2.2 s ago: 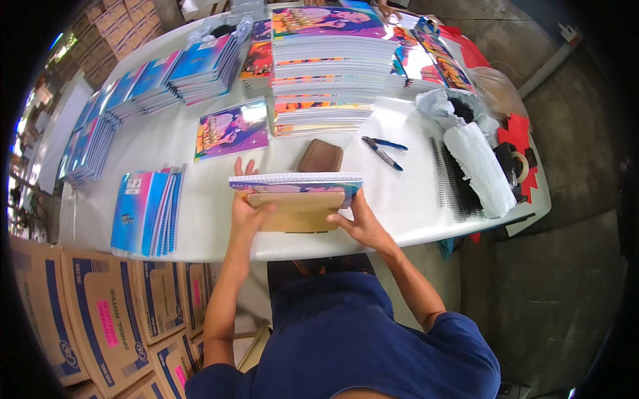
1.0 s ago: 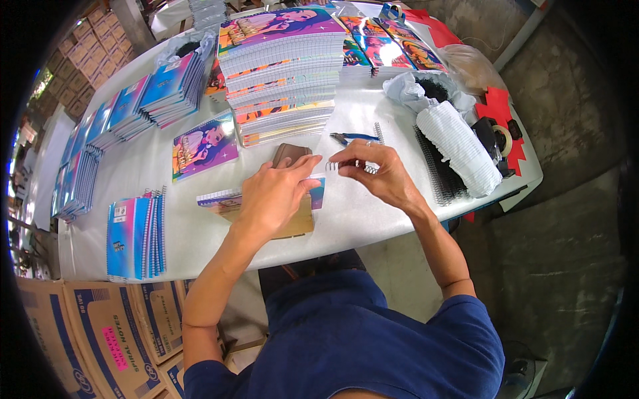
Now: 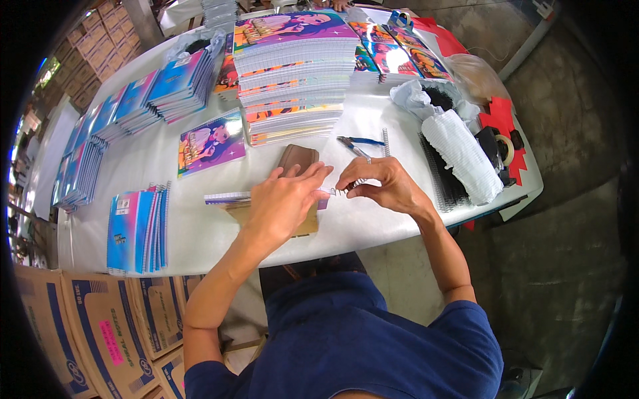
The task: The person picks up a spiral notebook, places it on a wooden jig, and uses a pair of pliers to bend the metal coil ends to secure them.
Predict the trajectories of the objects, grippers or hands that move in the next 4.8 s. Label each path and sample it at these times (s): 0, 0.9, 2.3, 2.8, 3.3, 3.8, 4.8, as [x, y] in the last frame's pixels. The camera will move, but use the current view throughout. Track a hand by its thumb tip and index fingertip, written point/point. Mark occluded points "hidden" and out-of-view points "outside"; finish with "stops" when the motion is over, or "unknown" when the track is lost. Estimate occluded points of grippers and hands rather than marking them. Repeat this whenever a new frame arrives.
purple and blue notebook: [238, 199] [242, 202] [236, 198] [305, 189] [307, 190] [295, 191] [270, 195]
brown leather pad: [299, 158] [299, 158] [323, 168] [322, 165] [314, 170] [308, 170] [285, 162]
black spiral coil: [349, 187] [395, 171] [348, 175] [351, 180] [342, 183] [338, 179] [303, 179]
left hand: [323, 195]/[328, 168] [318, 198]/[328, 169] [319, 195]/[309, 138] [309, 197]/[299, 145] [304, 195]/[300, 144] [283, 197]/[284, 152] [257, 196]/[251, 156]
right hand: [349, 192]/[339, 184] [342, 195]/[340, 184] [348, 164]/[332, 162] [345, 165]/[335, 169] [332, 174]/[324, 171] [330, 169]/[321, 170] [299, 162]/[288, 163]

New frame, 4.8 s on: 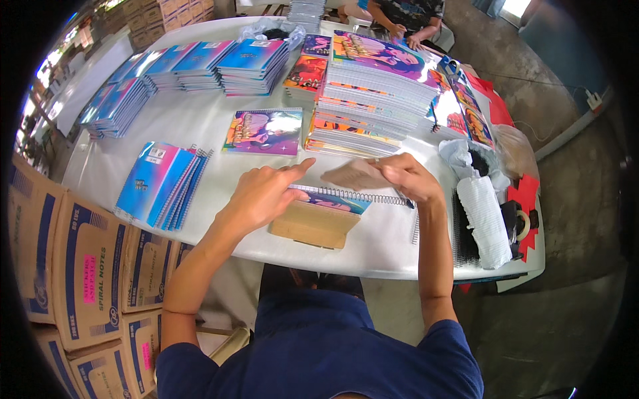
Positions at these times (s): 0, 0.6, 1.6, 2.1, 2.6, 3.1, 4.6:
purple and blue notebook: [319, 199] [315, 196] [311, 195] [313, 196] [312, 193] [324, 189] [275, 165]
brown leather pad: [354, 176] [318, 180] [307, 173] [311, 165] [295, 170] [333, 168] [320, 179]
blue-handled pliers: [402, 178] [402, 178] [402, 178] [402, 178] [402, 178] [402, 178] [364, 203]
black spiral coil: [357, 197] [344, 193] [332, 189] [322, 189] [314, 188] [329, 181] [271, 146]
left hand: [307, 196]/[315, 157] [290, 196]/[295, 160] [272, 185]/[266, 147] [263, 183]/[254, 146] [264, 182]/[237, 138] [278, 157]/[297, 145] [240, 171]/[252, 135]
right hand: [362, 180]/[346, 177] [327, 182]/[327, 180] [317, 174]/[311, 174] [318, 167]/[310, 173] [306, 166]/[301, 171] [336, 190]/[327, 169] [369, 200]/[355, 188]

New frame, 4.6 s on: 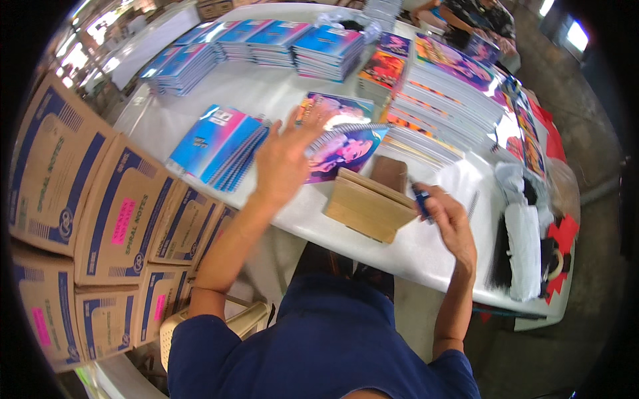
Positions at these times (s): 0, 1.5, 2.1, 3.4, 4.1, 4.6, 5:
purple and blue notebook: [341, 150] [217, 140] stops
purple and blue notebook: [337, 110] [333, 127] [314, 100] [378, 174] [370, 179] stops
blue-handled pliers: [422, 202] [445, 180] stops
black spiral coil: [472, 206] [472, 206] [472, 206] [470, 192] [468, 215] [460, 222] [486, 231]
left hand: [309, 148]/[328, 116] [307, 115]/[299, 96] [294, 99]/[286, 87] [428, 217]/[445, 164] [421, 215]/[439, 191] [419, 217]/[437, 194] [419, 215]/[434, 192]
right hand: [426, 201]/[414, 188] [349, 124]/[372, 113] [336, 113]/[337, 97] [466, 193]/[470, 191] [444, 214]/[443, 208] [442, 223]/[439, 216] [441, 226]/[437, 215]

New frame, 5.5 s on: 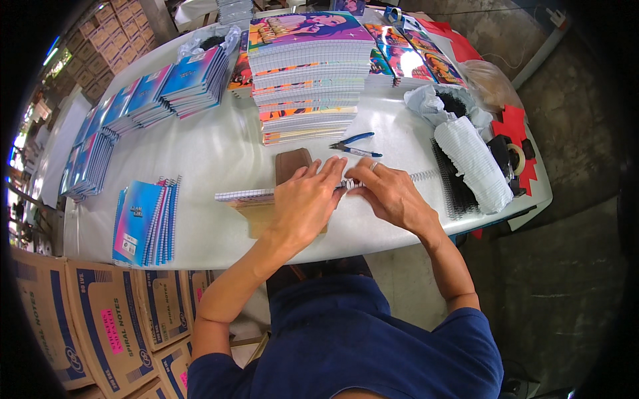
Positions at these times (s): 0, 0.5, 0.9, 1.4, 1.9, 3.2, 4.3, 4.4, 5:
purple and blue notebook: [262, 197] [269, 201] [263, 199] [252, 192] [313, 195] [310, 189] [291, 195] [288, 193] [292, 187]
brown leather pad: [293, 163] [293, 163] [304, 168] [333, 178] [335, 179] [301, 174] [292, 168] [284, 177] [284, 158]
black spiral coil: [409, 178] [389, 208] [378, 205] [376, 192] [365, 189] [358, 181] [327, 183] [328, 189] [303, 178]
left hand: [341, 191]/[345, 158] [346, 210]/[346, 176] [344, 210]/[349, 162] [331, 197]/[323, 134] [324, 199]/[312, 136] [299, 196]/[280, 134] [271, 196]/[232, 138] [271, 196]/[228, 138] [251, 188]/[220, 158]
right hand: [356, 190]/[356, 178] [353, 170]/[348, 167] [313, 175]/[301, 167] [356, 182]/[336, 171] [361, 179]/[339, 174] [316, 177]/[308, 171] [301, 166]/[297, 167] [298, 168]/[295, 169] [290, 157]/[285, 164]

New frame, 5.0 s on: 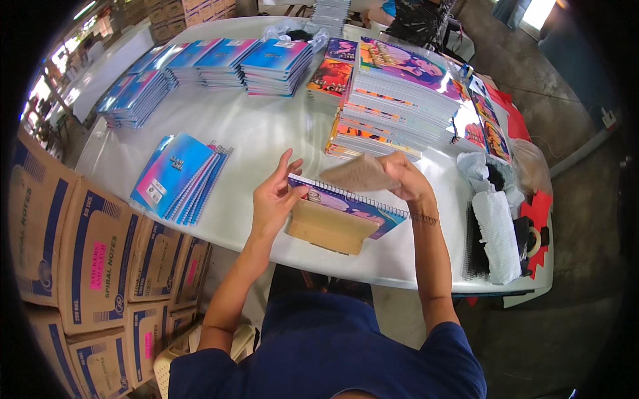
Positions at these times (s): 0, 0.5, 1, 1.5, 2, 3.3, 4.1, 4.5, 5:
purple and blue notebook: [347, 202] [346, 206] [353, 205] [327, 190] [324, 183] [161, 149] [197, 189] [198, 188] [190, 181]
brown leather pad: [357, 175] [338, 176] [441, 189] [458, 210] stops
blue-handled pliers: [418, 182] [418, 182] [418, 182] [410, 185] [384, 249] [314, 174] stops
black spiral coil: [361, 199] [353, 200] [360, 194] [352, 214] [359, 193] hidden [174, 176] hidden hidden
small stack of blue notebooks: [192, 186] [192, 186] [192, 186] [192, 186] [192, 186] [192, 186] [214, 208] [215, 206] [205, 192]
left hand: [310, 188]/[289, 149] [309, 188]/[281, 148] [321, 186]/[334, 163] [340, 230]/[347, 201] [346, 222]/[353, 193] [124, 125]/[143, 111] [178, 153]/[190, 170] [189, 156]/[197, 162] [186, 163]/[181, 144]
right hand: [363, 176]/[349, 180] [353, 174]/[339, 176] [442, 201]/[444, 193] [400, 193]/[405, 176] [362, 254]/[364, 232] [169, 163]/[167, 134] [222, 159]/[241, 161] [223, 165]/[243, 167] [275, 159]/[286, 133]

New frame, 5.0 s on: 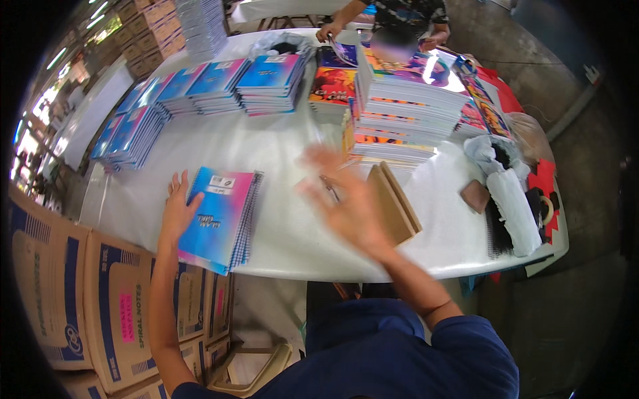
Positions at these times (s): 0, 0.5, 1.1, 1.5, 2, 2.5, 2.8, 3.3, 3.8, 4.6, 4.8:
purple and blue notebook: [411, 70] [417, 71] [518, 146] [431, 212] [442, 181] [392, 200] [379, 199] [379, 194] [379, 194] [355, 191] [352, 193]
wooden jig: [393, 204] [393, 204] [412, 227] [436, 227] stops
black spiral coil: hidden hidden hidden hidden hidden hidden hidden hidden [480, 202] [457, 206] [489, 220]
left hand: [206, 193]/[197, 173] [320, 184]/[325, 147] [405, 223]/[413, 187] [404, 203]/[399, 143] [412, 180]/[414, 148] [379, 215]/[348, 165] [360, 217]/[329, 173] [337, 200]/[303, 164] [430, 205]/[433, 161] [431, 208]/[437, 185] [432, 208]/[435, 184]
right hand: [314, 180]/[321, 152] [452, 77]/[464, 86] [507, 184]/[516, 173] [462, 213]/[463, 202] [453, 208]/[455, 200] [409, 227]/[423, 198] [441, 212]/[458, 184] [460, 197]/[471, 189] [463, 196]/[459, 187] [444, 210]/[441, 200] [446, 215]/[443, 203]

